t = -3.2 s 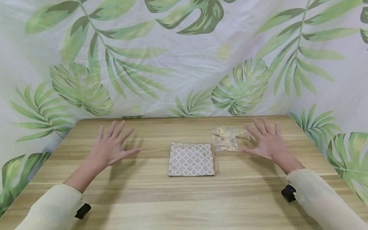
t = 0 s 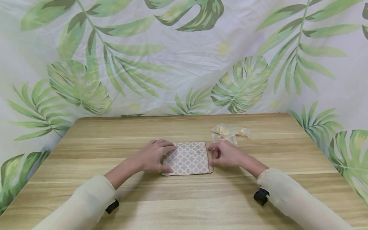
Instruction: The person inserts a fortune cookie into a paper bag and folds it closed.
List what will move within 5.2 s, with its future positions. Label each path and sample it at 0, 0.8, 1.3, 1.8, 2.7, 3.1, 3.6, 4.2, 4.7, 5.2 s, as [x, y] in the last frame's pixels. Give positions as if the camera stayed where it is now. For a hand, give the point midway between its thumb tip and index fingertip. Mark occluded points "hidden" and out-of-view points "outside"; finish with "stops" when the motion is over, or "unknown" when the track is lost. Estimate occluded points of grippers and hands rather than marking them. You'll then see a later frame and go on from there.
left hand: [169, 157] [176, 158] stops

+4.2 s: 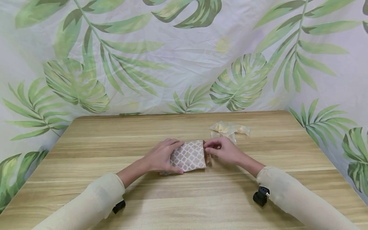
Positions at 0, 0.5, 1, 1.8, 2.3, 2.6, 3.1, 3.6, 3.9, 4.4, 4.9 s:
right hand: [198, 148] [196, 154] [197, 154] [199, 155] [200, 156] [200, 156] [200, 154] [204, 150] [208, 145] [213, 139] [218, 134]

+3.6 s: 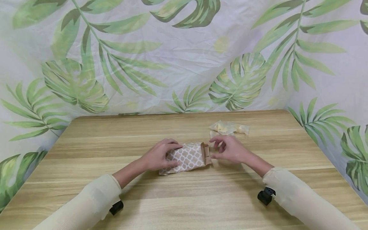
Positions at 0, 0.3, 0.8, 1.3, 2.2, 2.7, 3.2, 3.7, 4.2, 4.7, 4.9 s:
right hand: [203, 149] [207, 144] [212, 139] [217, 133] [230, 123] [233, 127] [233, 127] [236, 127] [237, 130] stops

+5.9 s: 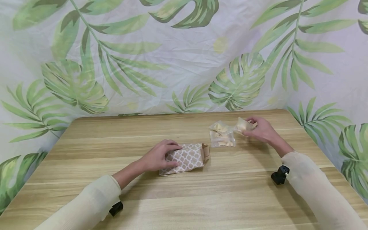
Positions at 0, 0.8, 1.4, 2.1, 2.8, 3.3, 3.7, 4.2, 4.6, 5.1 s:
wrapped fortune cookie: [244, 127] [239, 126] [233, 129] [227, 132] [223, 135] [220, 137] [216, 144] [213, 147] [211, 150] [210, 154]
right hand: [236, 127] [231, 127] [225, 131] [220, 133] [217, 136] [215, 138] [211, 144] [207, 148] [206, 150] [205, 154]

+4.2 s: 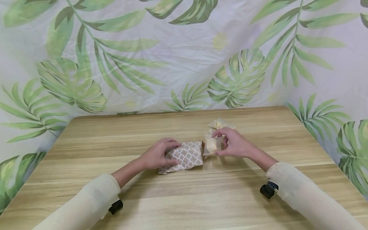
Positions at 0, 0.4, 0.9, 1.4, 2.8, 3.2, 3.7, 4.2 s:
wrapped fortune cookie: [212, 146] [210, 149] [210, 153] [208, 154] [207, 154] stops
right hand: [207, 146] [206, 148] [205, 153] [202, 153] [197, 155] stops

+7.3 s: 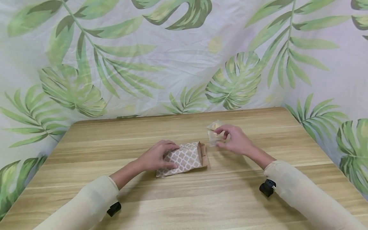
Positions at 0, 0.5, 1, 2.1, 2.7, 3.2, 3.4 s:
right hand: [209, 138] [215, 129] [215, 125] [211, 125] [213, 126] stops

